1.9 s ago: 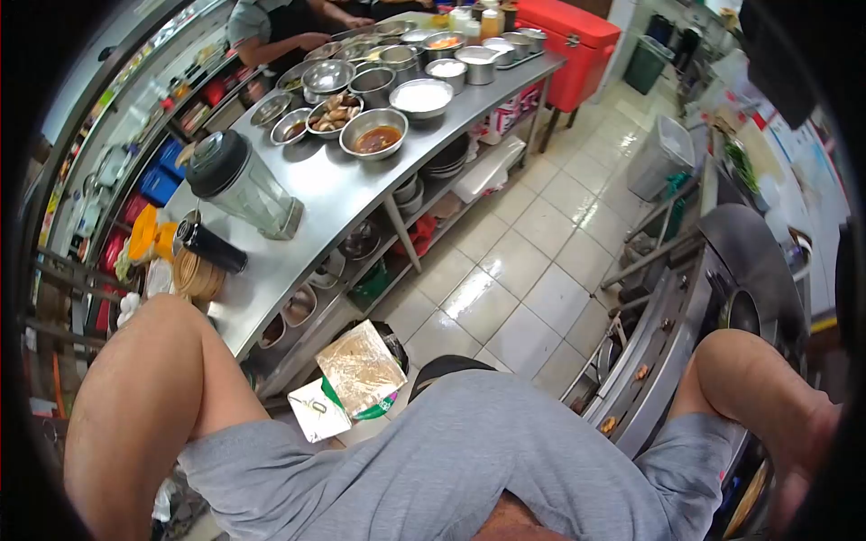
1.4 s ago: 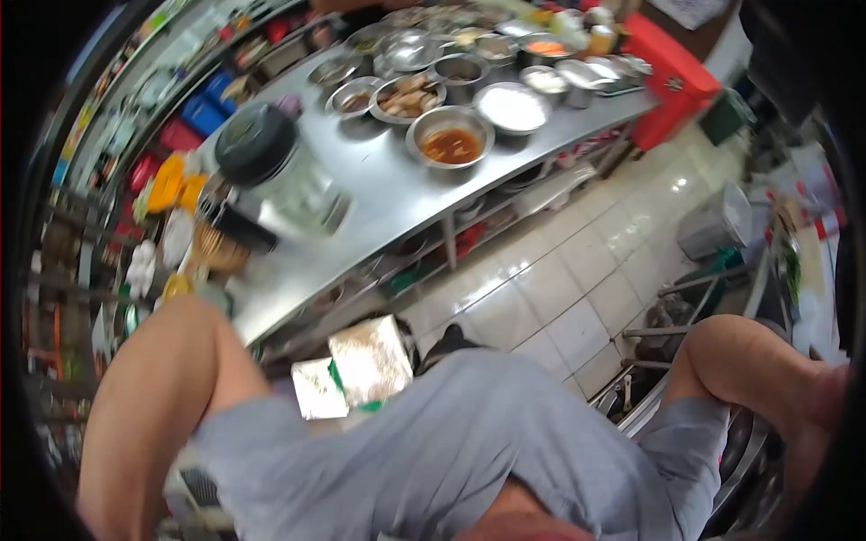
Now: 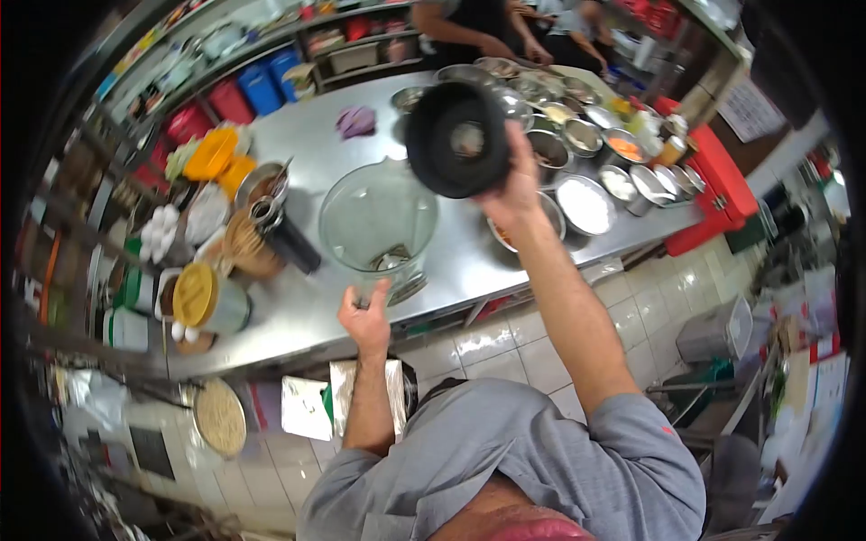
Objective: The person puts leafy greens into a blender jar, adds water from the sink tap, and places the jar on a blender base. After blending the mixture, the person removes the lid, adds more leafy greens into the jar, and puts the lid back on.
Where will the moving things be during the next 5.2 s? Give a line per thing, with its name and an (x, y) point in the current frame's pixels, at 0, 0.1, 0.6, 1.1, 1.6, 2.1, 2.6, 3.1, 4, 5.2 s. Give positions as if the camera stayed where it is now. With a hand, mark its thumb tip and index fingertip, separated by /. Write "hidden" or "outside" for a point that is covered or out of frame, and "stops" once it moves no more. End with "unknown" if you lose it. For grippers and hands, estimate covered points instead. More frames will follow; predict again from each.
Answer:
clear plastic blender jar: (380, 227) (385, 236) (377, 257) (356, 237) (364, 225) (627, 208) (746, 252) (790, 313) (797, 345) (798, 355)
black round blender lid: (459, 139) (474, 162) (451, 207) (438, 218) (487, 226) hidden hidden hidden hidden hidden
bunch of leafy greens: hidden hidden hidden hidden hidden hidden hidden hidden (780, 387) (811, 381)
left hand: (384, 274)/(373, 293) (386, 286)/(372, 305) (380, 306)/(367, 320) (370, 270)/(366, 284) (395, 267)/(379, 288) (648, 259)/(642, 242) (750, 257)/(748, 256) (791, 309)/(789, 306) (796, 336)/(793, 332) (798, 344)/(795, 340)
right hand: (517, 119)/(474, 116) (534, 154)/(476, 145) (494, 187)/(449, 191) (477, 217)/(466, 232) (536, 296)/(515, 295) (686, 341)/(682, 333) (753, 344)/(753, 348) (795, 379)/(799, 389) (781, 383)/(787, 388) (814, 381)/(818, 382)

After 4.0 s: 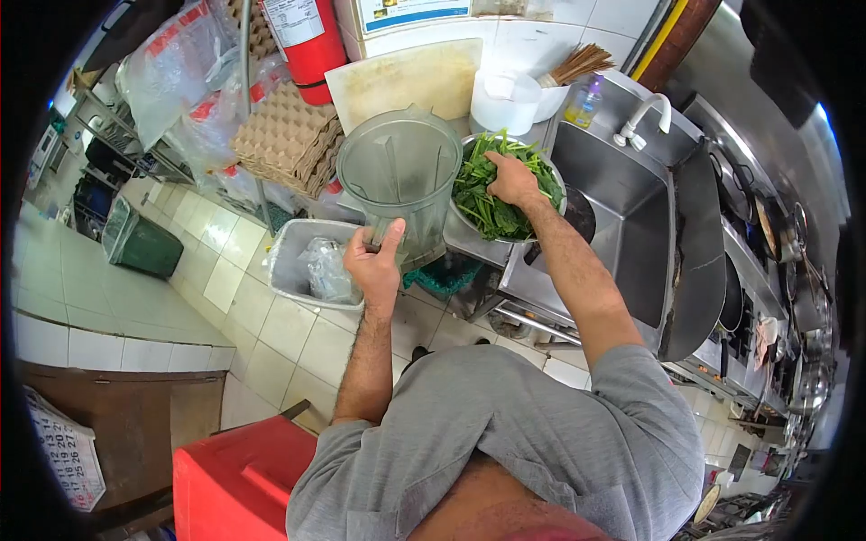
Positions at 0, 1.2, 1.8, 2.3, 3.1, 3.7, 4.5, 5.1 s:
clear plastic blender jar: (401, 183) (430, 166) (430, 180) (430, 176) (408, 166) stops
bunch of leafy greens: (503, 187) (553, 109) (448, 157) (431, 164) (409, 175) stops
bunch of leafy greens: hidden hidden hidden hidden hidden (506, 180) (510, 158) (493, 98)
left hand: (398, 221)/(388, 236) (422, 202)/(407, 216) (433, 201)/(418, 206) (428, 204)/(414, 211) (405, 211)/(391, 225) (403, 213)/(396, 222) stops
right hand: (492, 186)/(488, 151) (560, 99)/(531, 58) (460, 169)/(413, 165) (443, 168)/(413, 161) (518, 135)/(523, 123) (505, 198)/(527, 154) (518, 165)/(527, 126) (517, 101)/(470, 69)

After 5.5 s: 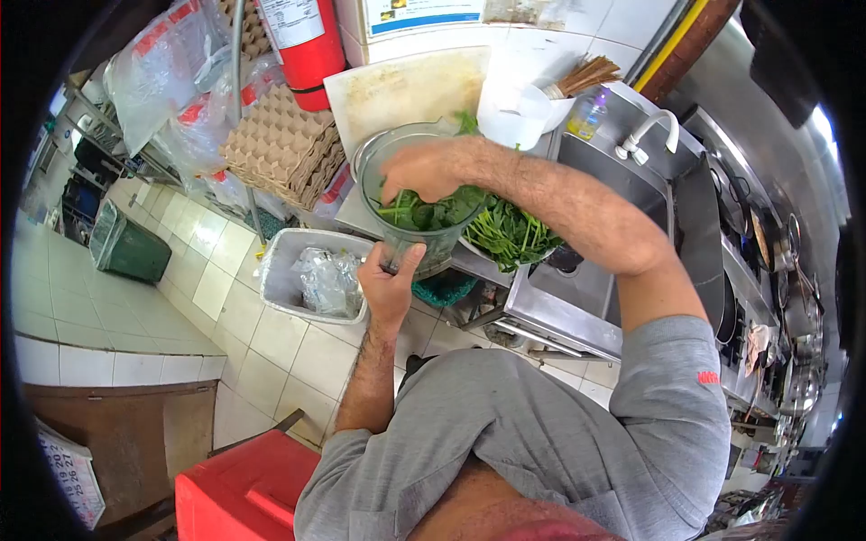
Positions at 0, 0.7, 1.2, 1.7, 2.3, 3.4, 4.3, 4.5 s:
clear plastic blender jar: (422, 203) (415, 201) (404, 203) (411, 197) stops
bunch of leafy greens: (433, 200) (419, 189) (403, 191) (409, 205) (415, 192) stops
left hand: (419, 243)/(408, 250) (412, 249)/(401, 256) (408, 250)/(393, 266) (407, 251)/(393, 264) (412, 246)/(400, 255) stops
right hand: (425, 190)/(392, 201) (455, 152)/(409, 133) (432, 217)/(421, 222) (431, 187)/(406, 184) (475, 241)/(493, 202) (530, 203)/(532, 199) (504, 241)/(488, 251) (447, 309)/(436, 293)

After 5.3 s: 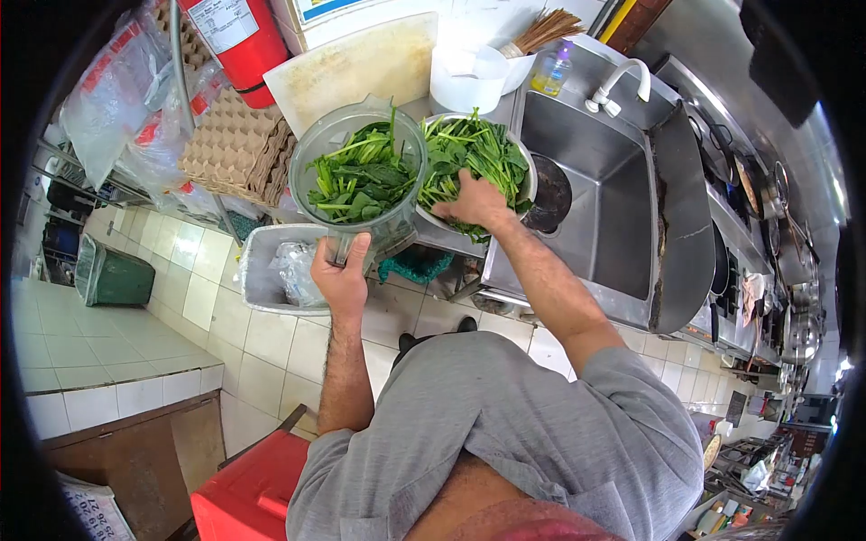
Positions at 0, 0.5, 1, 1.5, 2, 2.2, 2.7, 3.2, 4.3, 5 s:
clear plastic blender jar: (359, 177) (360, 178) (359, 177) (351, 182) (355, 176) (351, 175) (346, 207) (651, 185) (630, 164) (629, 161)
bunch of leafy greens: (471, 193) (480, 174) (481, 79) (359, 180) (358, 176) (358, 177) (346, 214) (650, 180) (636, 153) (621, 146)
left hand: (362, 231)/(352, 239) (366, 233)/(355, 239) (363, 231)/(355, 236) (360, 225)/(354, 236) (364, 227)/(355, 234) (362, 225)/(353, 231) (331, 303)/(309, 299) (635, 192)/(620, 199) (623, 161)/(618, 164) (621, 157)/(616, 162)
right hand: (443, 204)/(466, 173) (474, 174)/(463, 149) (492, 71)/(446, 49) (355, 172)/(316, 175) (348, 151)/(335, 145) (363, 184)/(353, 180) (535, 76)/(527, 54) (620, 115)/(618, 116) (615, 107)/(621, 103) (620, 145)/(613, 144)

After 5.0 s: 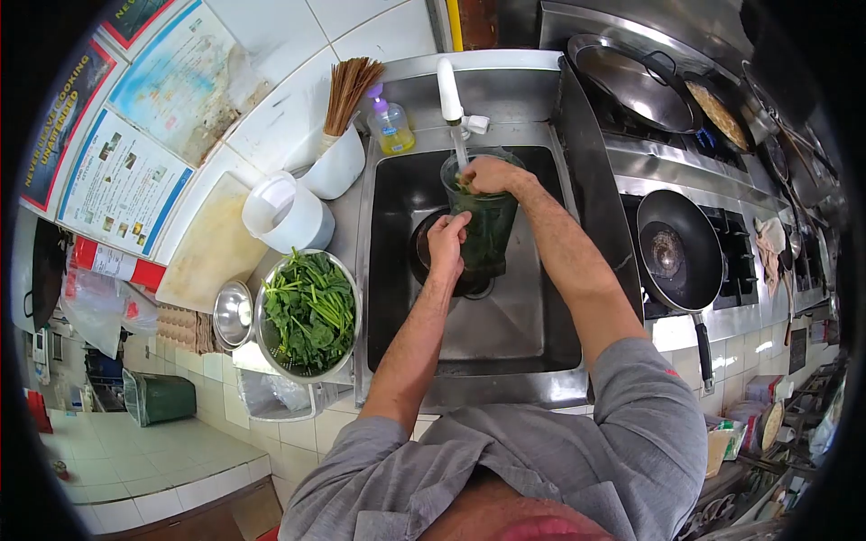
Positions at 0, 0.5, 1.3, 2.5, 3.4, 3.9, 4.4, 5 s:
clear plastic blender jar: (482, 210) (463, 204) (478, 207) (473, 211) (483, 210) (479, 214) stops
bunch of leafy greens: (479, 185) (460, 182) (479, 185) (474, 188) (488, 184) (481, 191) stops
right hand: (473, 187)/(470, 186) (461, 173)/(463, 169) (473, 190)/(463, 187) (476, 193)/(462, 187) (474, 197)/(456, 187) (481, 197)/(463, 194) stops

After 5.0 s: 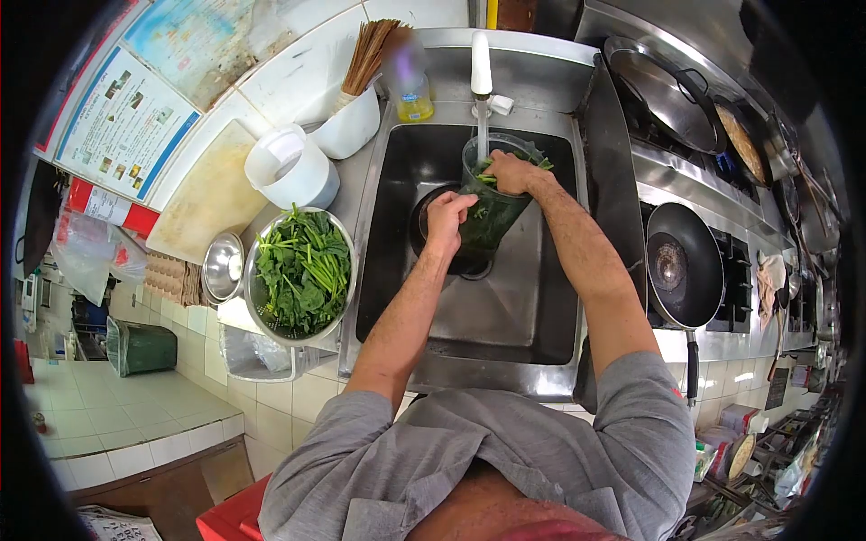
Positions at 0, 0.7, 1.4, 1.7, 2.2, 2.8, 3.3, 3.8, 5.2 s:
clear plastic blender jar: (495, 197) (494, 191) (496, 192) (493, 194) (448, 229) (366, 337) outside outside (184, 464)
bunch of leafy greens: (499, 176) (499, 167) (500, 172) (500, 173) (459, 227) (345, 389) outside outside (169, 486)
white tap handle: (501, 104) (501, 104) (501, 104) (501, 104) (502, 102) (468, 135) hidden hidden hidden
left hand: (473, 193)/(464, 202) (474, 185)/(468, 194) (480, 188)/(468, 196) (470, 196)/(462, 206) (420, 270)/(408, 282) (327, 448)/(319, 450) outside outside (187, 497)/(201, 508)
right hand: (500, 181)/(482, 175) (495, 173)/(476, 163) (498, 175)/(475, 154) (497, 141)/(491, 134) (497, 103)/(500, 89) (435, 192)/(425, 180) (273, 536)/(263, 538) outside (199, 445)/(210, 452)

